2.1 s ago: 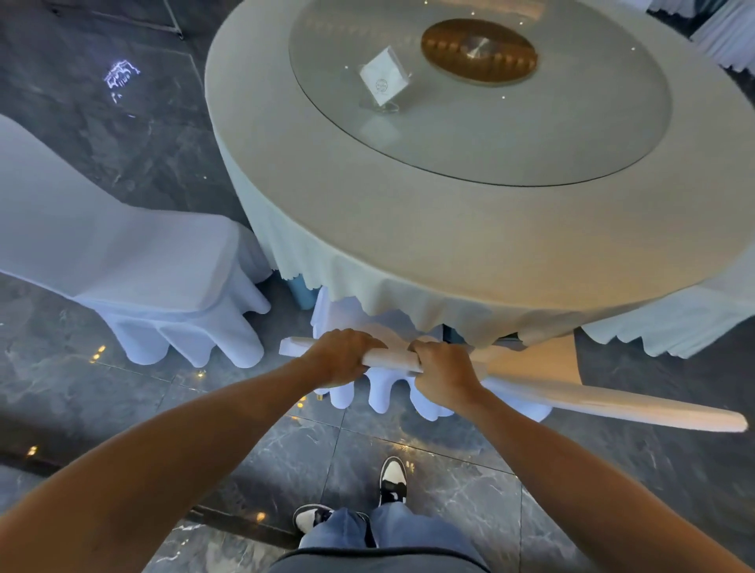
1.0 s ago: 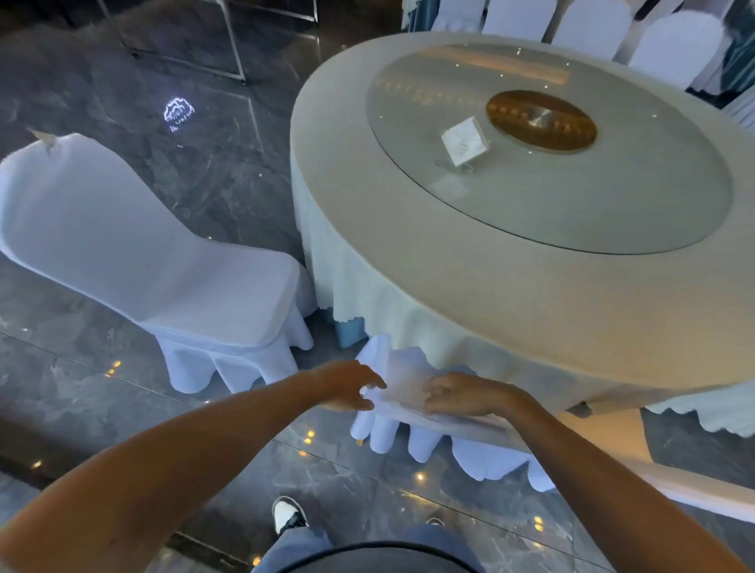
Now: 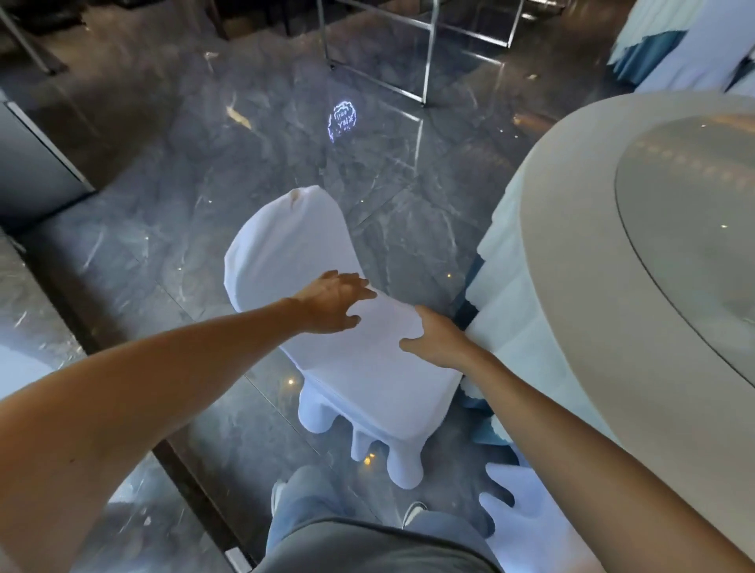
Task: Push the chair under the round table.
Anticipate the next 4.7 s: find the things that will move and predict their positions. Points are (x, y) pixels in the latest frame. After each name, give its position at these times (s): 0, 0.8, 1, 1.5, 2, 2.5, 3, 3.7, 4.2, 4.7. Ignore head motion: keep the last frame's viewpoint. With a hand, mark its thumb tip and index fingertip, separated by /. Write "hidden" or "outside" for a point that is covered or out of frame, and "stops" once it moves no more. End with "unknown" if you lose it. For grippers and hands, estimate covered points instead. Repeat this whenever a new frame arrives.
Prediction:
white-covered banquet chair: (537, 520) (537, 520) (537, 520) (537, 520) (537, 520) (537, 520) (537, 520) (537, 520) outside outside
white-covered banquet chair: (342, 337) (357, 336) (360, 348) (383, 364) (449, 416) (444, 436) (479, 414) (483, 414) (477, 414) (480, 426)
left hand: (357, 309)/(371, 283) (265, 221)/(289, 227) (264, 223)/(280, 228) (286, 262)/(306, 265) (356, 392)/(371, 390) (367, 490)/(378, 475) (455, 449)/(478, 448) (546, 560)/(557, 540) (537, 549)/(545, 543) outside
right hand: (396, 338)/(402, 318) (228, 229)/(266, 245) (232, 249)/(274, 247) (267, 319)/(282, 306) (383, 472)/(400, 449) (441, 566)/(444, 528) (519, 520)/(519, 493) outside outside outside

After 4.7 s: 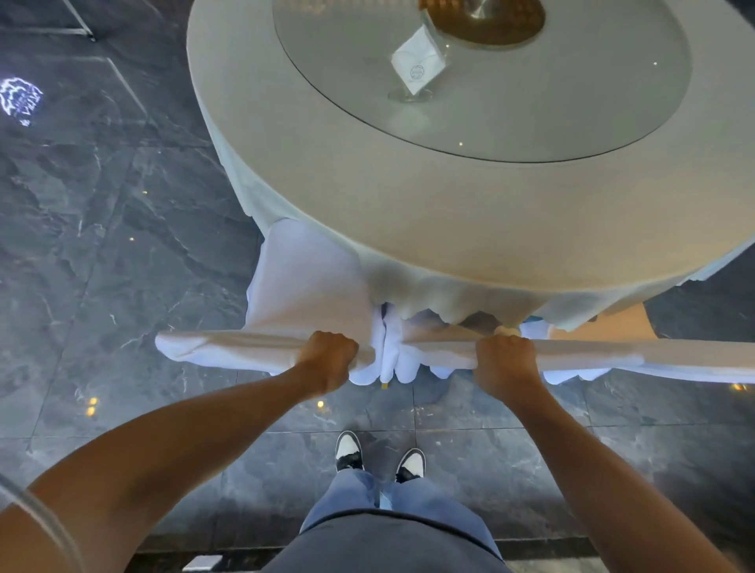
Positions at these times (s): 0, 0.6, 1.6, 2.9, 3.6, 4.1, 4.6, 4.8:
white-covered banquet chair: (454, 348) (448, 347) (448, 338) (466, 345) (486, 350) (507, 353) (520, 354) (529, 355)
left hand: (335, 363)/(344, 361) (343, 360)/(345, 359) (354, 370)/(356, 352) (454, 370)/(457, 336) (637, 374)/(638, 361) (623, 362)/(624, 350) (619, 358)/(618, 351) (617, 360)/(616, 356)
right hand: (478, 364)/(486, 355) (475, 364)/(475, 351) (534, 366)/(515, 344) (523, 369)/(513, 343) outside outside outside outside

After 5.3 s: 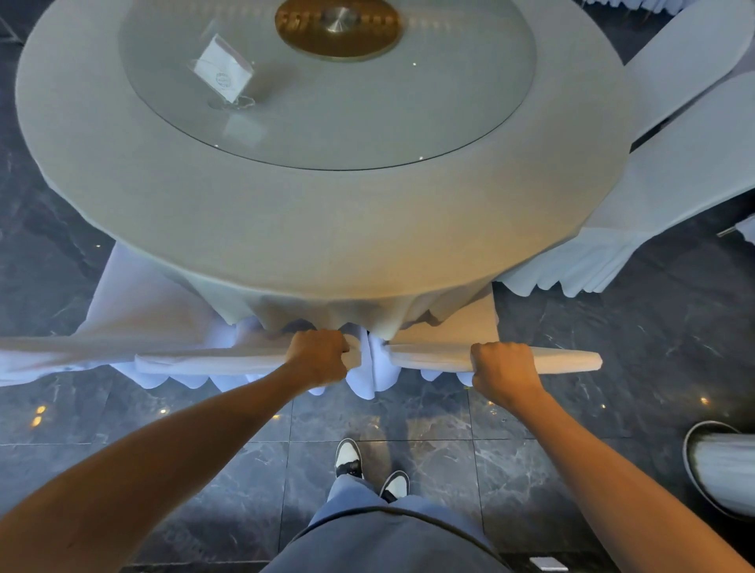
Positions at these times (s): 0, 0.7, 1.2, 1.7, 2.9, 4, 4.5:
white-covered banquet chair: (260, 354) (316, 365) stops
white-covered banquet chair: (448, 348) (646, 200) stops
white-covered banquet chair: (631, 207) (631, 207) (631, 207) (631, 207) (617, 197) (618, 199) (620, 189)
white-covered banquet chair: (672, 71) (672, 71) (672, 71) (672, 71) (672, 71) (631, 96) (604, 109)
left hand: (334, 366)/(338, 363) (530, 340)/(522, 329) (668, 258)/(650, 246) (731, 168)/(709, 154) outside outside/(750, 85) (754, 75)/outside
right hand: (477, 368)/(484, 364) (624, 355)/(603, 333) (746, 269)/(727, 246) outside outside (741, 29)/(728, 34) (727, 27)/(717, 33)

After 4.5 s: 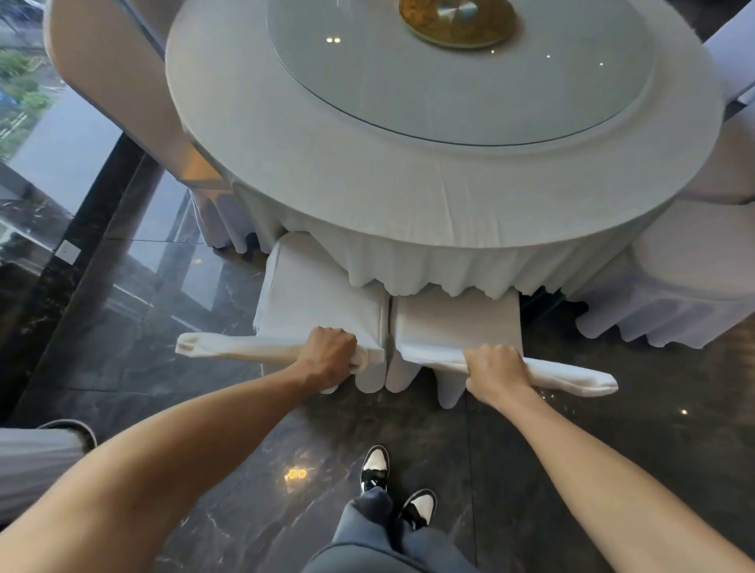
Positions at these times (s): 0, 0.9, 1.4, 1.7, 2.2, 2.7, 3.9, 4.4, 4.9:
white-covered banquet chair: (313, 319) (313, 318) (315, 318) (330, 295) (330, 295) hidden hidden hidden hidden
white-covered banquet chair: (696, 260) (696, 260) (696, 260) (696, 260) (696, 260) (696, 260) (696, 260) (696, 260) outside
white-covered banquet chair: (729, 160) (729, 160) (729, 160) (729, 160) (729, 160) (729, 160) (729, 160) (729, 160) outside
left hand: (339, 361)/(336, 360) (349, 355)/(346, 354) (359, 348)/(349, 344) (422, 345)/(421, 329) (665, 289)/(646, 269) outside outside outside outside
right hand: (481, 375)/(474, 367) (478, 366)/(473, 360) (484, 363)/(476, 356) (510, 377)/(503, 358) outside/(743, 307) outside outside outside outside

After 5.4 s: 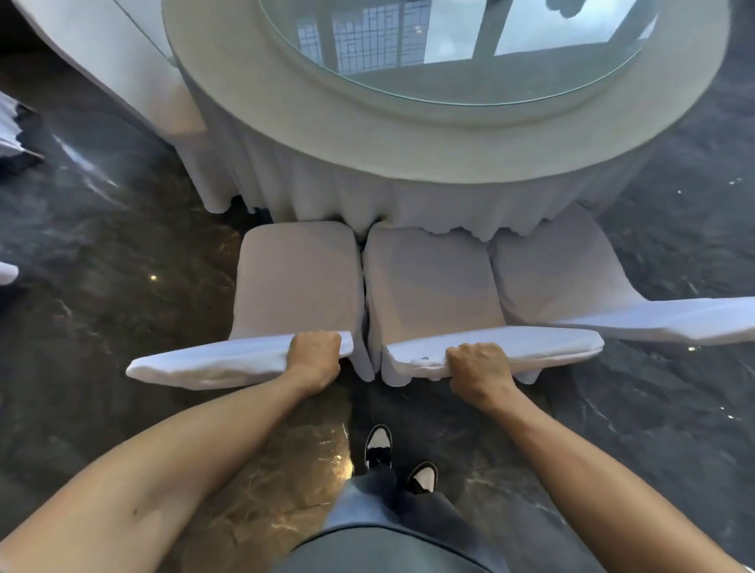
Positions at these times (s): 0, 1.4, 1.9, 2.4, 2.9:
white-covered banquet chair: (442, 313) (469, 302) (503, 302) (514, 296) (528, 289)
white-covered banquet chair: (590, 295) (590, 295) (641, 292) (651, 284) (678, 282)
left hand: (325, 358)/(329, 350) (525, 356)/(522, 340) (572, 340)/(571, 320) (566, 330)/(568, 308) (597, 315)/(559, 298)
right hand: (464, 372)/(459, 367) (619, 345)/(613, 307) (716, 332)/(701, 327) (701, 321)/(691, 320) (664, 311)/(643, 288)

